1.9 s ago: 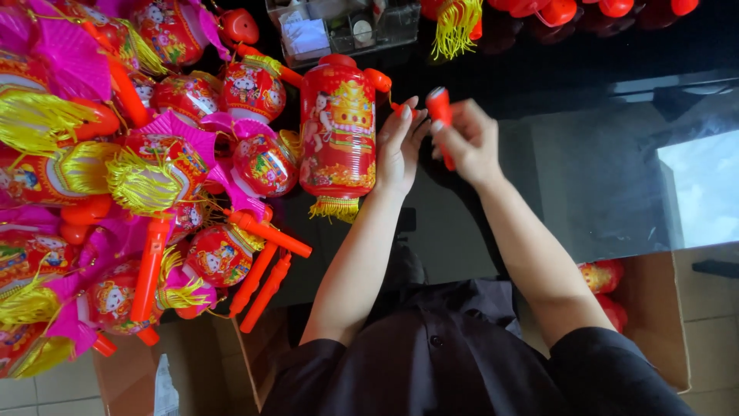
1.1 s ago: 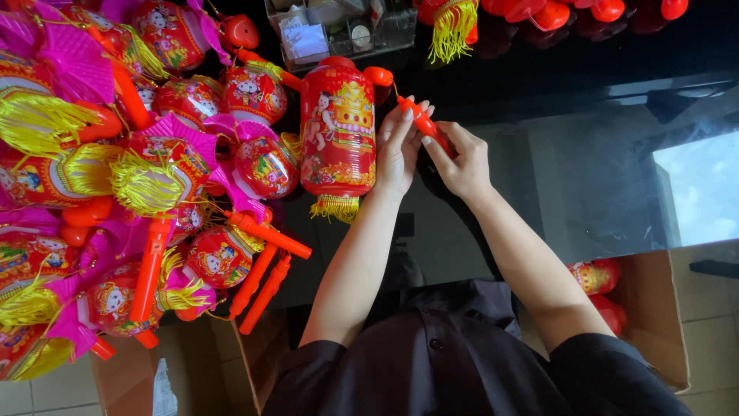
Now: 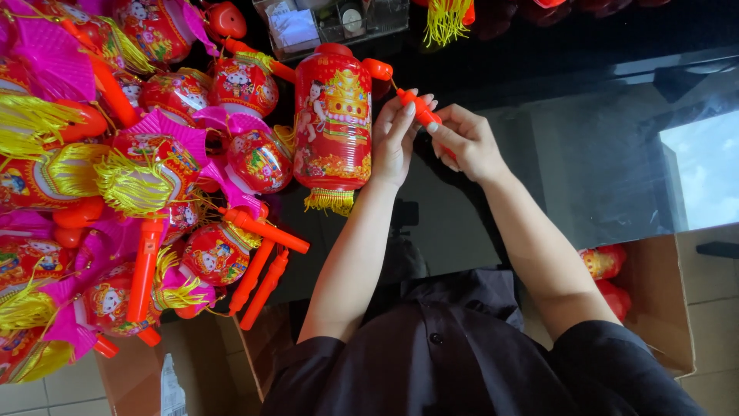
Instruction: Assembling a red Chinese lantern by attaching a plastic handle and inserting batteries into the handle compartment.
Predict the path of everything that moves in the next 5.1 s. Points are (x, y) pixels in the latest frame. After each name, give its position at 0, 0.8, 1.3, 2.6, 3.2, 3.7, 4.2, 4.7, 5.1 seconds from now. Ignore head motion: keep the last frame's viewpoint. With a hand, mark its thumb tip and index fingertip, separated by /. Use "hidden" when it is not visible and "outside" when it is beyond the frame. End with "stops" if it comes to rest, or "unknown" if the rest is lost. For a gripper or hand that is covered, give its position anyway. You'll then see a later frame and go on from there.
right hand: (431, 126)/(428, 126) (426, 126)/(426, 121) (425, 135)/(434, 125) (437, 114)/(420, 138) (432, 123)/(422, 131) (431, 128)/(423, 135) (439, 113)/(421, 137) stops

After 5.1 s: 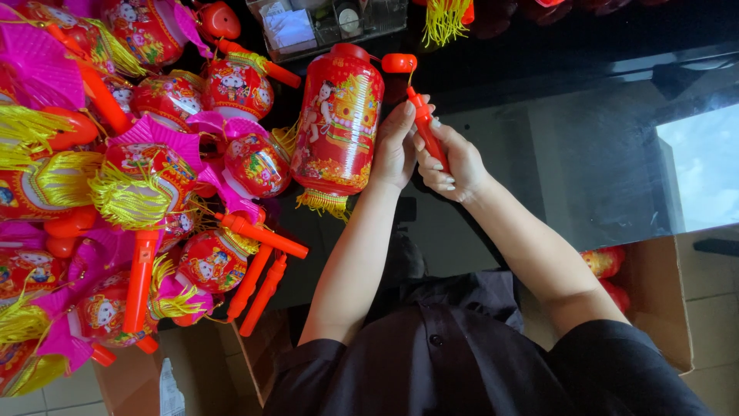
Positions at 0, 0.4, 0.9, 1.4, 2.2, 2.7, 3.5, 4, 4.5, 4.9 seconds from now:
red plastic lantern handle: (430, 132) (430, 132) (442, 129) (439, 120) (438, 123) stops
left hand: (410, 106)/(425, 98) (413, 107)/(427, 99) (411, 106)/(421, 91) (397, 105)/(407, 93) (395, 104)/(411, 95) (395, 105)/(412, 101) (389, 103)/(407, 99) stops
right hand: (436, 118)/(419, 145) (438, 118)/(421, 146) (447, 112)/(438, 141) (446, 132)/(457, 130) (446, 137)/(468, 148) (441, 148)/(464, 157) (428, 140)/(453, 136) (440, 140)/(464, 141) (438, 150)/(463, 139) (440, 142)/(452, 129)

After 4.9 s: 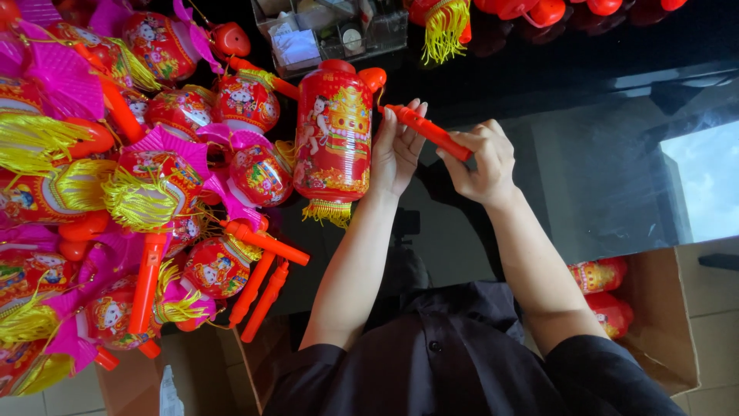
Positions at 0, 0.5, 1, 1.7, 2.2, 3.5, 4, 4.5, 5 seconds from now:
red plastic lantern handle: (434, 134) (420, 154) (427, 168) (494, 83) (449, 159) (445, 148) (437, 151) stops
blue and white AA battery: hidden (407, 119) (405, 137) (404, 143) hidden (396, 90) stops
blue and white AA battery: hidden hidden hidden (417, 148) hidden (448, 90) stops
left hand: (388, 112)/(403, 107) (389, 112)/(400, 109) (391, 112)/(409, 109) (400, 112)/(418, 113) (421, 121)/(446, 102) (408, 114)/(420, 113) (406, 115)/(423, 114) (408, 117)/(423, 112) (405, 117)/(422, 108)
right hand: (438, 149)/(450, 137) (428, 174)/(421, 173) (429, 177)/(429, 157) (522, 56)/(514, 60) (429, 143)/(435, 132) (446, 167)/(450, 153) (440, 171)/(447, 157) (446, 167)/(462, 168) (437, 169)/(458, 167)

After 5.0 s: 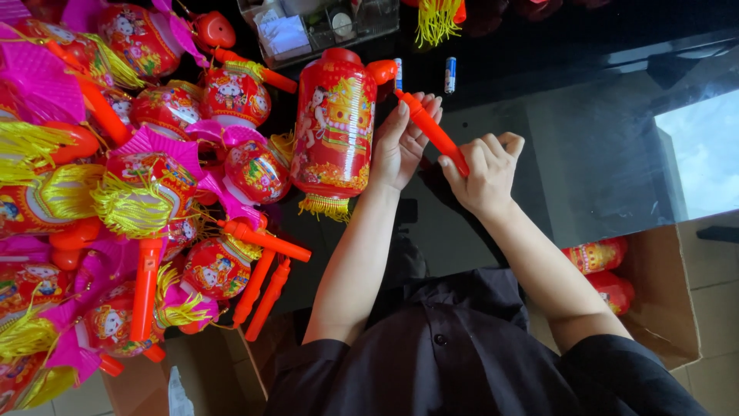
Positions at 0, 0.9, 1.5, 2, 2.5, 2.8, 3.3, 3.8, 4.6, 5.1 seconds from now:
right hand: (440, 159)/(461, 156) (436, 151)/(463, 149) (439, 147)/(466, 145) (446, 144)/(461, 152) (447, 147)/(466, 139) (450, 143)/(464, 145) (437, 147)/(457, 136) (453, 147)/(454, 160) (439, 153)/(458, 138) (456, 142)/(449, 159)

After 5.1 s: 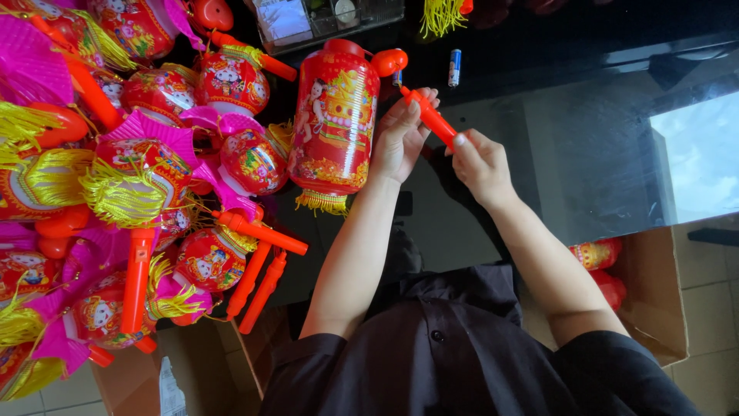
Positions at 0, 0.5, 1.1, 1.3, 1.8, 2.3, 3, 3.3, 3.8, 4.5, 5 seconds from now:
red cylindrical lantern with yellow tassel: (334, 118) (334, 118) (358, 120) (370, 125) (390, 144) (388, 144) (424, 180) (422, 203) (422, 195) (423, 153) (418, 156)
red plastic lantern handle: (436, 122) (456, 105) (488, 103) (507, 118) (484, 147) (474, 151) (493, 184) (482, 215) (476, 199) (478, 141) (503, 155)
left hand: (415, 106)/(424, 92) (445, 105)/(460, 100) (379, 180)/(309, 108) (392, 178)/(317, 112) (346, 188)/(373, 153) (340, 173)/(377, 156) (415, 209)/(369, 131) (391, 215)/(381, 165) (398, 204)/(388, 164) (367, 170)/(387, 134) (379, 177)/(396, 141)
right hand: (458, 136)/(450, 153) (476, 117)/(455, 135) (495, 127)/(473, 116) (514, 146)/(491, 111) (494, 171)/(471, 139) (482, 167)/(462, 144) (457, 194)/(458, 167) (469, 231)/(480, 237) (466, 217)/(479, 209) (476, 156)/(462, 138) (508, 156)/(482, 132)

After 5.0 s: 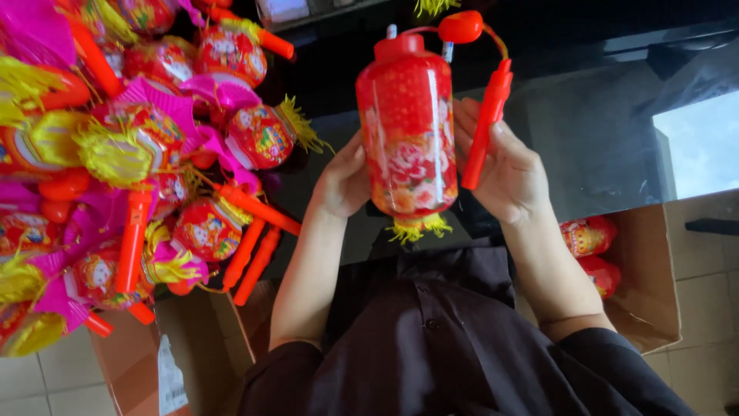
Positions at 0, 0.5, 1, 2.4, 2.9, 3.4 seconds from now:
red cylindrical lantern with yellow tassel: (406, 131) (398, 134) (419, 168) (618, 256) (608, 227) (616, 229)
red plastic lantern handle: (486, 125) (455, 129) (478, 155) (623, 284) (611, 251) (590, 264)
left hand: (367, 148)/(385, 116) (375, 129)/(388, 112) (403, 200)/(378, 126) (628, 268)/(611, 218) (594, 249)/(602, 208) (596, 260)/(586, 220)
right hand: (489, 124)/(466, 104) (454, 130)/(442, 107) (464, 166)/(450, 139) (628, 277)/(625, 269) (588, 249)/(603, 246) (645, 239)/(673, 240)

